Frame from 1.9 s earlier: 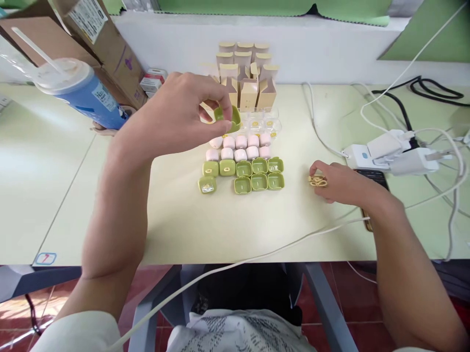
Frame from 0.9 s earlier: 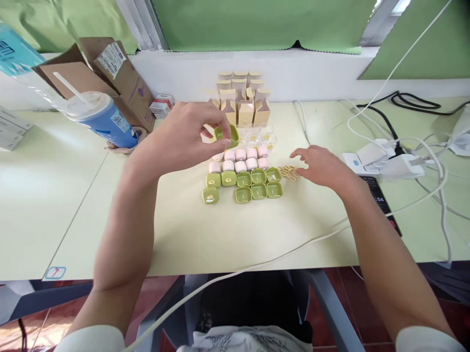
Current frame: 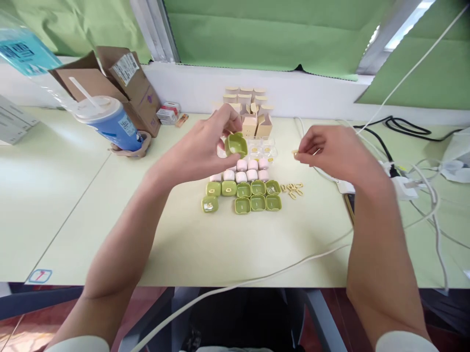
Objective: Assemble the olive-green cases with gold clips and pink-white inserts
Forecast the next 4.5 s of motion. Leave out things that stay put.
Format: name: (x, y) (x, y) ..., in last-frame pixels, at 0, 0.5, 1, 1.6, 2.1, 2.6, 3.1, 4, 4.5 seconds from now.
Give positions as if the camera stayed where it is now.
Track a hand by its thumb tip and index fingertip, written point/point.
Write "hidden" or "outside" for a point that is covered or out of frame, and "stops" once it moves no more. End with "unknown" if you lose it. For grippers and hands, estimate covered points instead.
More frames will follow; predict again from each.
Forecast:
olive-green case: (236, 146) (249, 146) (251, 149) (252, 152) (254, 143) (254, 141) (253, 139) (263, 127) (262, 132)
gold clip: (295, 154) (257, 149) (255, 152) (254, 153) hidden hidden hidden (255, 138) (252, 124)
left hand: (239, 156)/(241, 136) (252, 158)/(257, 132) (250, 162)/(253, 140) (259, 164)/(252, 139) (263, 166)/(244, 130) (268, 162)/(241, 127) (269, 157)/(240, 127) (263, 124)/(245, 129) (267, 131)/(246, 138)
right hand: (296, 158)/(297, 156) (261, 146)/(258, 151) (253, 151)/(251, 154) (252, 151)/(247, 153) (259, 152)/(249, 148) (252, 167)/(248, 151) (247, 162)/(251, 155) (257, 138)/(261, 137) (265, 131)/(269, 129)

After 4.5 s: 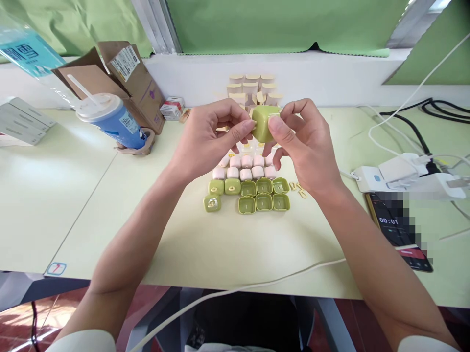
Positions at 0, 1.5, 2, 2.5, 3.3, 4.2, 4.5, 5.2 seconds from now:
olive-green case: (264, 123) (257, 144) (229, 203) stops
gold clip: (252, 114) (250, 133) (229, 205) (228, 210) (228, 206) stops
left hand: (271, 122)/(248, 132) (263, 112)/(241, 125) (252, 101)/(232, 124) (241, 113)/(237, 130) (245, 116)/(240, 131) (248, 119)/(242, 133) (254, 119)/(244, 134) (229, 143)/(225, 147)
right hand: (268, 122)/(275, 119) (250, 158)/(258, 135) (235, 206)/(221, 198) (239, 206)/(221, 199) (237, 178)/(244, 178) (232, 205)/(240, 200) (234, 192)/(244, 189) (311, 106)/(312, 126)

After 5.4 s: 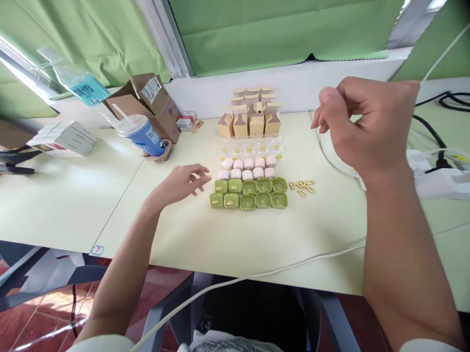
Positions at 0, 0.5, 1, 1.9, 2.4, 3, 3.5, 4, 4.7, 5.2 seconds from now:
olive-green case: (248, 202) (248, 202) (248, 202) (248, 202) (249, 203) (245, 212) (247, 213) (251, 217) (246, 214) (246, 216)
gold clip: hidden hidden hidden (275, 159) (264, 183) (249, 213) (264, 203) (260, 201) hidden hidden
left hand: (213, 179)/(210, 179) (211, 202)/(206, 197) (208, 199)/(209, 199) (214, 168)/(213, 167) (212, 167)/(212, 167) (208, 166)/(209, 168) (238, 204)/(238, 202) (254, 223)/(253, 225) (254, 221)/(252, 204) (254, 225)/(256, 205)
right hand: (314, 98)/(326, 132) (294, 158)/(300, 154) unknown

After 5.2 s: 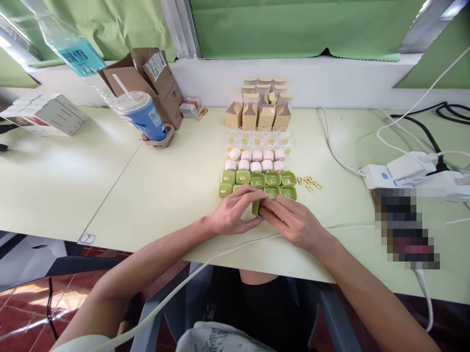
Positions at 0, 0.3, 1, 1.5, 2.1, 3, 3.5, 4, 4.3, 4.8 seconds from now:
olive-green case: (258, 206) (259, 207) (259, 204) (262, 206) (263, 201) (270, 201) (288, 186) (284, 186) (291, 182) (270, 175)
olive-green case: (258, 179) (258, 179) (258, 179) (258, 179) (258, 179) (258, 179) (257, 179) (257, 181) (258, 182) (214, 150)
gold clip: hidden hidden hidden hidden (258, 213) (260, 201) (285, 180) (286, 179) (298, 179) hidden
left hand: (265, 216)/(272, 195) (271, 224)/(272, 196) (264, 212)/(260, 197) (264, 218)/(259, 201) (258, 213)/(257, 193) (259, 202)/(255, 205) (254, 195)/(260, 192) (257, 198)/(253, 198) (257, 196)/(259, 197) (217, 160)/(221, 161)
right hand: (266, 208)/(261, 213) (266, 209)/(259, 212) (266, 209)/(255, 199) (266, 212)/(261, 203) (266, 211)/(267, 210) (265, 208)/(263, 193) (281, 193)/(296, 187) (278, 191)/(281, 180) (281, 188)/(290, 167) (271, 181)/(264, 166)

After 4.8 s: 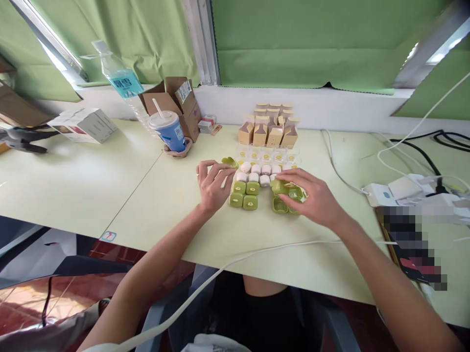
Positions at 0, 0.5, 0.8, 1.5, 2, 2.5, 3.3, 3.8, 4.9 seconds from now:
olive-green case: (280, 187) (268, 185) (266, 188) (267, 191) (267, 191) (267, 191) hidden hidden hidden
olive-green case: (228, 162) (230, 163) (231, 164) (232, 165) (229, 163) (236, 168) (246, 187) stops
gold clip: hidden hidden hidden hidden hidden (327, 191) (249, 182) hidden hidden
left hand: (232, 171)/(236, 172) (233, 171)/(236, 173) (235, 172)/(237, 173) (235, 173)/(238, 174) (233, 172)/(236, 168) (240, 176)/(237, 160) (254, 196)/(250, 174) (256, 198)/(251, 176) (255, 199)/(252, 178)
right hand: (280, 192)/(274, 178) (275, 189)/(263, 184) (272, 190)/(261, 185) (277, 189)/(269, 178) (324, 198)/(322, 191) (333, 190)/(328, 189) (255, 183)/(249, 189) (260, 182)/(253, 191) (261, 185)/(256, 195)

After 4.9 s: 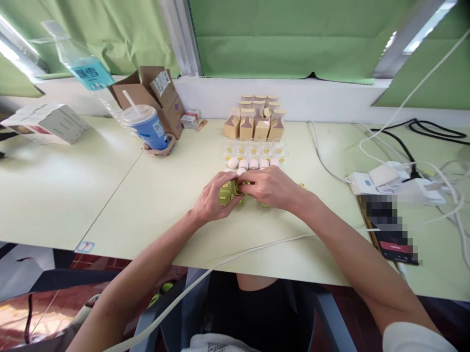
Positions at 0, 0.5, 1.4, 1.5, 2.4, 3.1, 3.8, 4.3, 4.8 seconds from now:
olive-green case: (232, 187) (231, 188) (234, 179) (235, 179) (234, 177) (236, 182) stops
left hand: (243, 196)/(237, 175) (242, 198)/(236, 176) (224, 175)/(226, 175) (224, 174)/(226, 175) (228, 178)/(229, 173) (229, 177)/(232, 165) (226, 177)/(229, 157) stops
right hand: (248, 181)/(244, 192) (241, 186)/(238, 194) (236, 186)/(233, 184) (237, 188)/(234, 186) (236, 193)/(238, 184) (239, 182)/(240, 190) (240, 183)/(231, 193) (239, 185)/(230, 191) (238, 184)/(232, 195)

